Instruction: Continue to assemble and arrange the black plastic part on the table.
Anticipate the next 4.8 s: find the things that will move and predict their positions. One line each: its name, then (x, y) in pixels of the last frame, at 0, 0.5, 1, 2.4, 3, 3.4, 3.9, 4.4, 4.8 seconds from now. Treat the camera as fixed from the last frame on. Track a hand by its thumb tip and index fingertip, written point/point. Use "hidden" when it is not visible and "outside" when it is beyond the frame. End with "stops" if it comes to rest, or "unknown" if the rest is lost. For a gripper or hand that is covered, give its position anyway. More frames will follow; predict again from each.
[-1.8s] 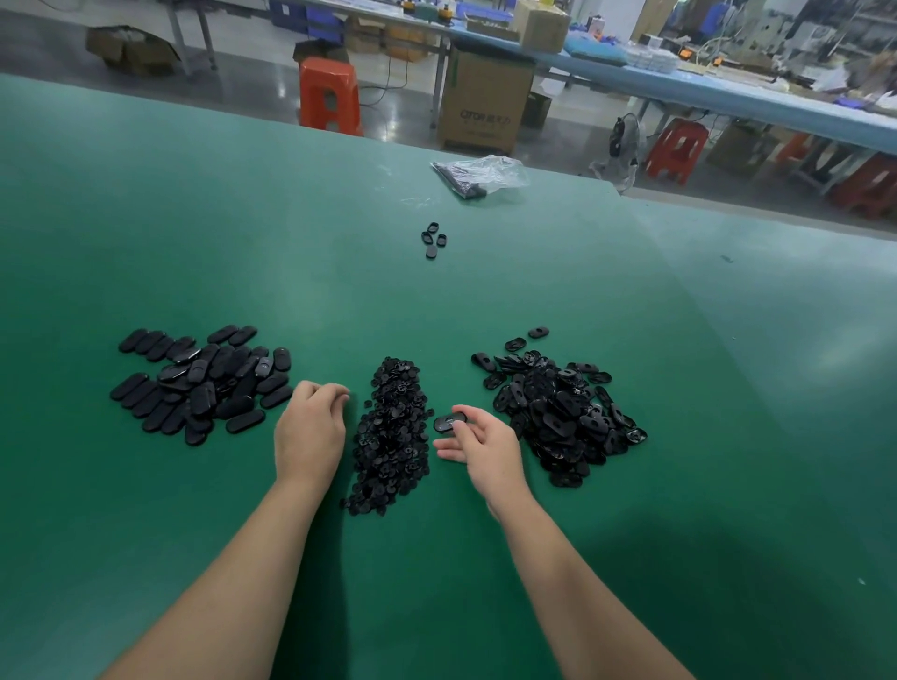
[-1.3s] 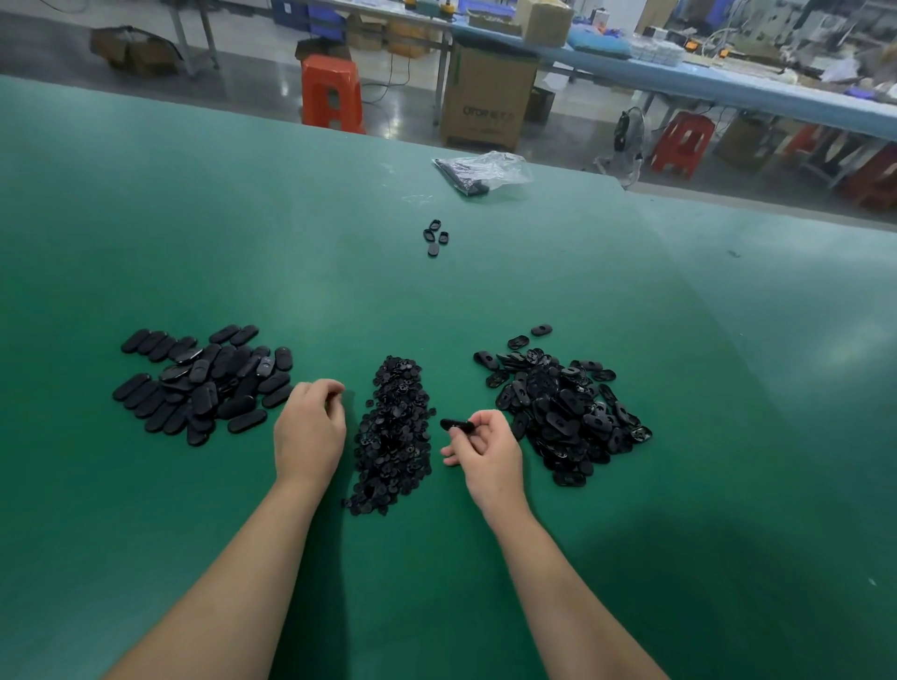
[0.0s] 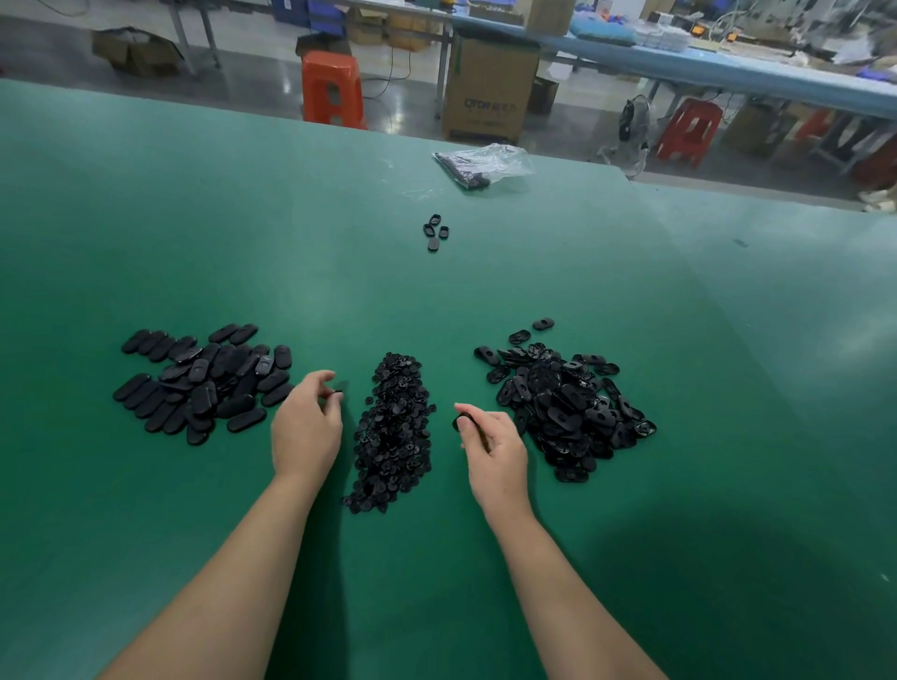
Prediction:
black oval plastic shell: (461, 421) (455, 413) (454, 411) (468, 411) (471, 413) (475, 413) (469, 412) (275, 378) (226, 370)
small black plastic insert: (338, 391) (336, 381) (444, 406) hidden hidden hidden hidden hidden hidden
left hand: (333, 393)/(331, 376) (331, 383)/(341, 378) (438, 407)/(446, 407) (460, 413)/(459, 414) (457, 412)/(462, 416) (460, 409)/(468, 406) (458, 412)/(471, 399) (292, 375)/(277, 366) (235, 375)/(212, 360)
right hand: (461, 418)/(453, 406) (464, 423)/(455, 413) (461, 422)/(453, 412) (473, 419)/(464, 414) (472, 419)/(463, 415) (476, 417)/(471, 413) (475, 415)/(467, 415) stops

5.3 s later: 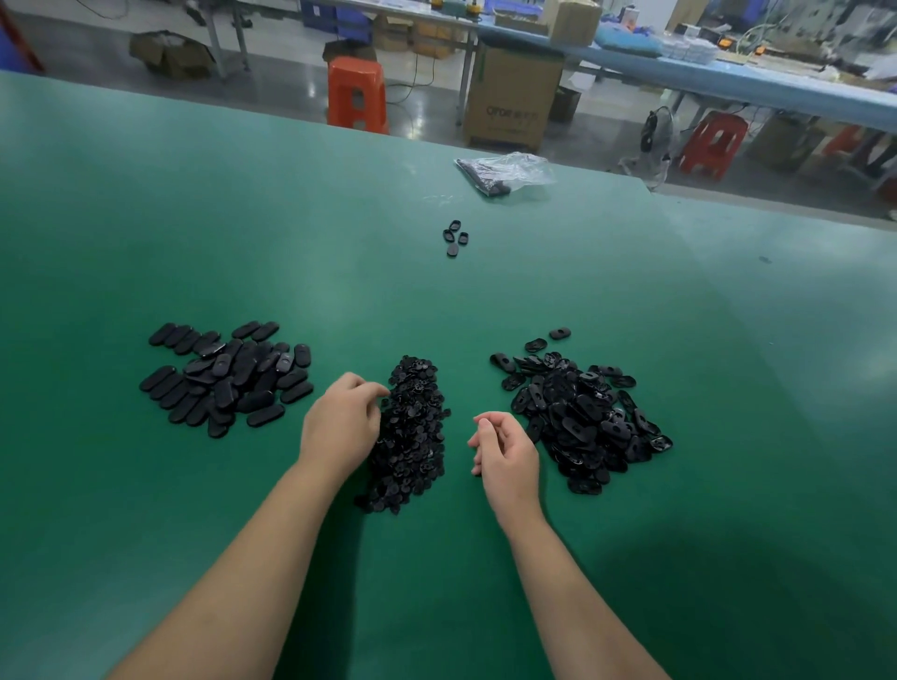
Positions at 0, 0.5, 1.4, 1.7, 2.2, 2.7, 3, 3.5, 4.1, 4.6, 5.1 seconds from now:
black oval plastic shell: hidden hidden hidden hidden (483, 417) (496, 447) (495, 441) (473, 433) (468, 421) (468, 426) (472, 415)
small black plastic insert: hidden hidden hidden hidden hidden hidden hidden hidden (361, 398) (366, 390) (386, 386)
left hand: (370, 398)/(385, 390) (367, 403)/(368, 404) (363, 409)/(363, 405) (362, 412)/(364, 407) (362, 410)/(364, 405) (363, 408)/(364, 403) (365, 403)/(363, 405) (364, 402)/(362, 403) (358, 403)/(363, 399) (362, 394)/(367, 388) (380, 390)/(389, 388)
right hand: (482, 424)/(472, 428) (466, 434)/(459, 435) (492, 439)/(491, 429) (511, 445)/(513, 432) (514, 453)/(490, 420) (500, 448)/(503, 436) (500, 447)/(497, 432) (468, 439)/(467, 442) (479, 422)/(472, 427) (479, 427)/(475, 420) (476, 426)/(469, 412)

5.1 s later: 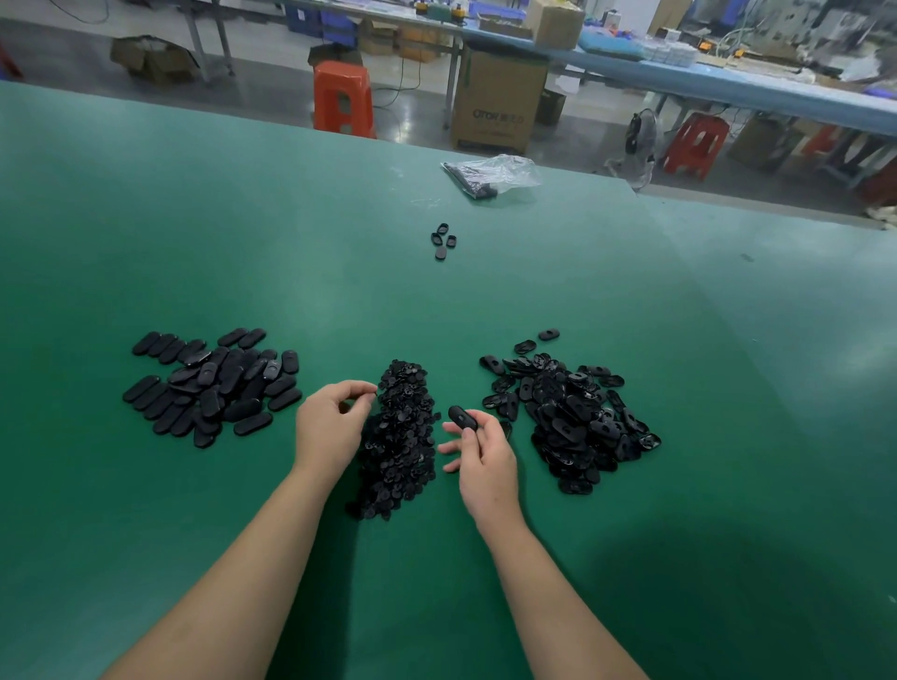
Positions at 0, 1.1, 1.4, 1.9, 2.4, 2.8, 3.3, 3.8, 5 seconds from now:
left hand: (370, 395)/(379, 393) (454, 419)/(453, 420) (454, 415)/(459, 417) (462, 417)/(467, 407) (458, 422)/(471, 420) (460, 419)/(469, 415) (467, 420)/(473, 419) (457, 424)/(478, 409) (364, 409)/(368, 407)

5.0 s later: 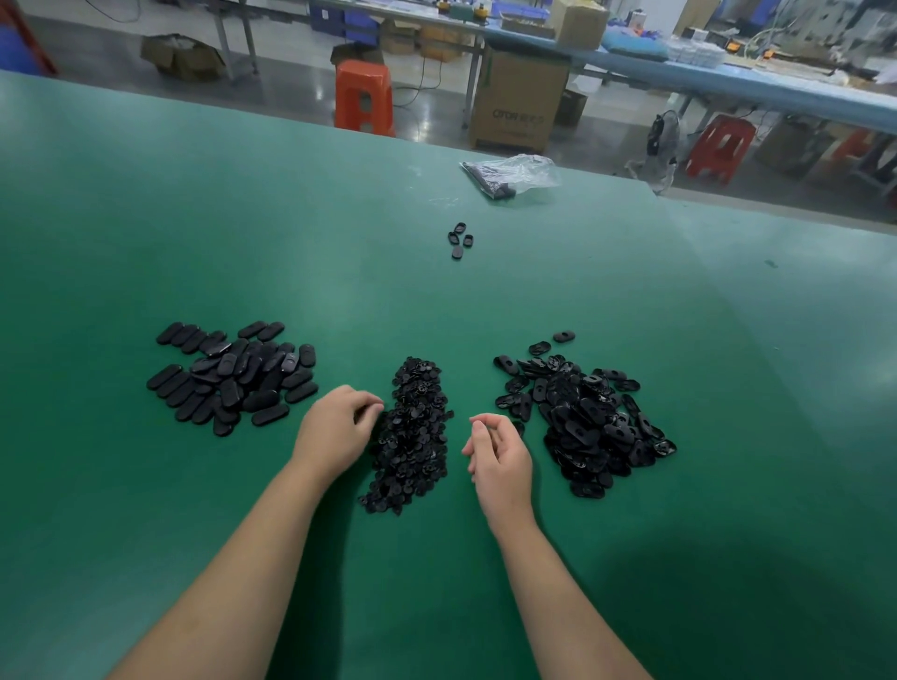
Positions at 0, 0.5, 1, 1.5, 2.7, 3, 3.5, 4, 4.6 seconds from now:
black oval plastic shell: (517, 428) (517, 428) (508, 434) (485, 449) (479, 417) stops
left hand: (377, 404)/(381, 402) (380, 409)/(384, 406) (380, 412)/(377, 415) (384, 415)/(382, 416) (356, 399)/(368, 392) (355, 401)/(370, 399) (358, 396)/(362, 386) (356, 389)/(363, 392) (459, 415)/(465, 414)
right hand: (476, 425)/(467, 429) (459, 439)/(452, 439) (501, 447)/(503, 428) (478, 446)/(489, 425) (489, 425)/(486, 414) (484, 430)/(480, 418) (481, 430)/(475, 418) (484, 428)/(476, 421) (479, 428)/(470, 425)

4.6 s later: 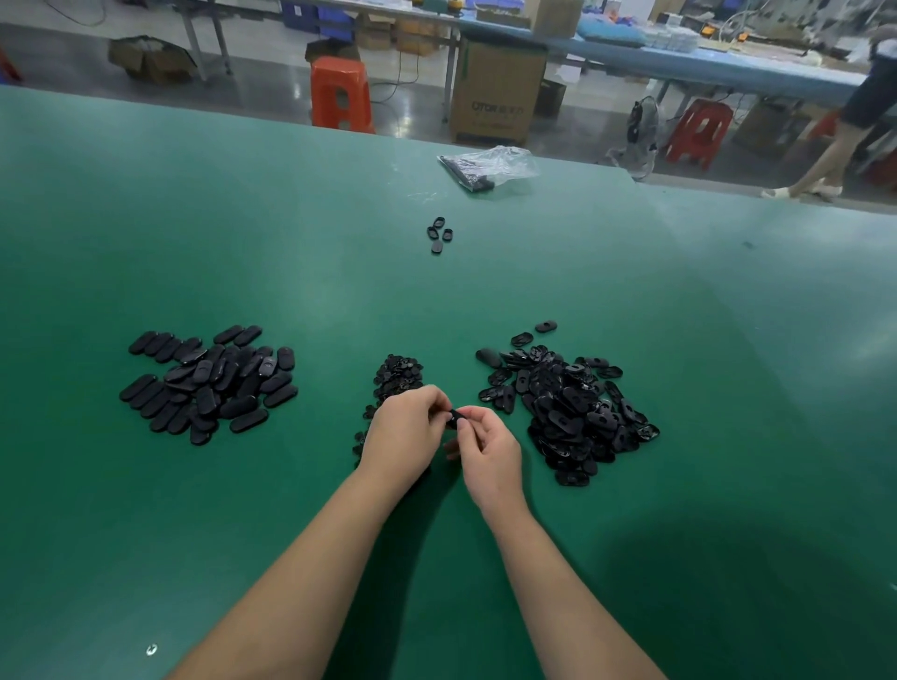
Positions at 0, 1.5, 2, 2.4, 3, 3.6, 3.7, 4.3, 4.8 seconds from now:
black oval plastic shell: (455, 416) (459, 412) (468, 415) (465, 416) (467, 414) (459, 417) (459, 417) (226, 373) hidden
left hand: (442, 411)/(448, 409) (445, 405)/(447, 406) (454, 422)/(458, 417) (452, 416)/(455, 415) (453, 414)/(455, 417) (449, 421)/(459, 409) (450, 420)/(461, 402) (241, 371)/(219, 367) (356, 394)/(353, 386)

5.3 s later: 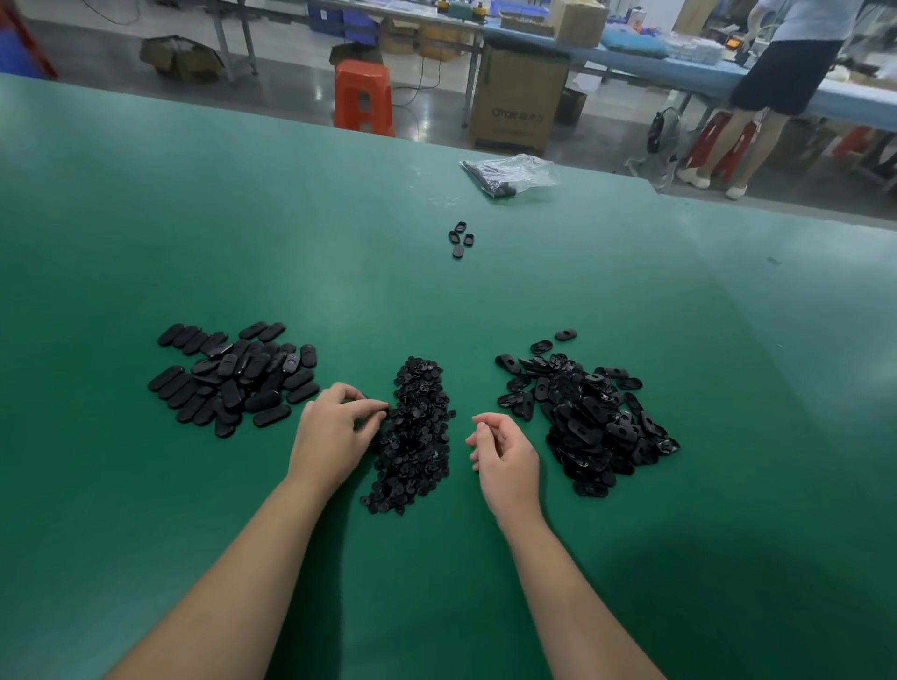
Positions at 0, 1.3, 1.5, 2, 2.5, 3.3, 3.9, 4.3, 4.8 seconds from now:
black oval plastic shell: hidden hidden hidden (523, 402) (490, 415) (483, 420) (488, 422) (480, 422) (481, 420)
small black plastic insert: hidden hidden hidden hidden hidden (363, 396) (364, 396) (380, 388) hidden
left hand: (380, 414)/(385, 406) (371, 411)/(373, 408) (371, 411)/(372, 409) (370, 411)/(373, 409) (370, 413)/(371, 413) (361, 403)/(364, 401) (361, 400)/(368, 398) (379, 392)/(383, 389) (465, 422)/(471, 424)
right hand: (483, 427)/(471, 424) (530, 408)/(532, 398) (531, 410)/(537, 394) (532, 410)/(525, 402) (502, 425)/(504, 413) (485, 433)/(485, 412) (485, 428)/(482, 422) stops

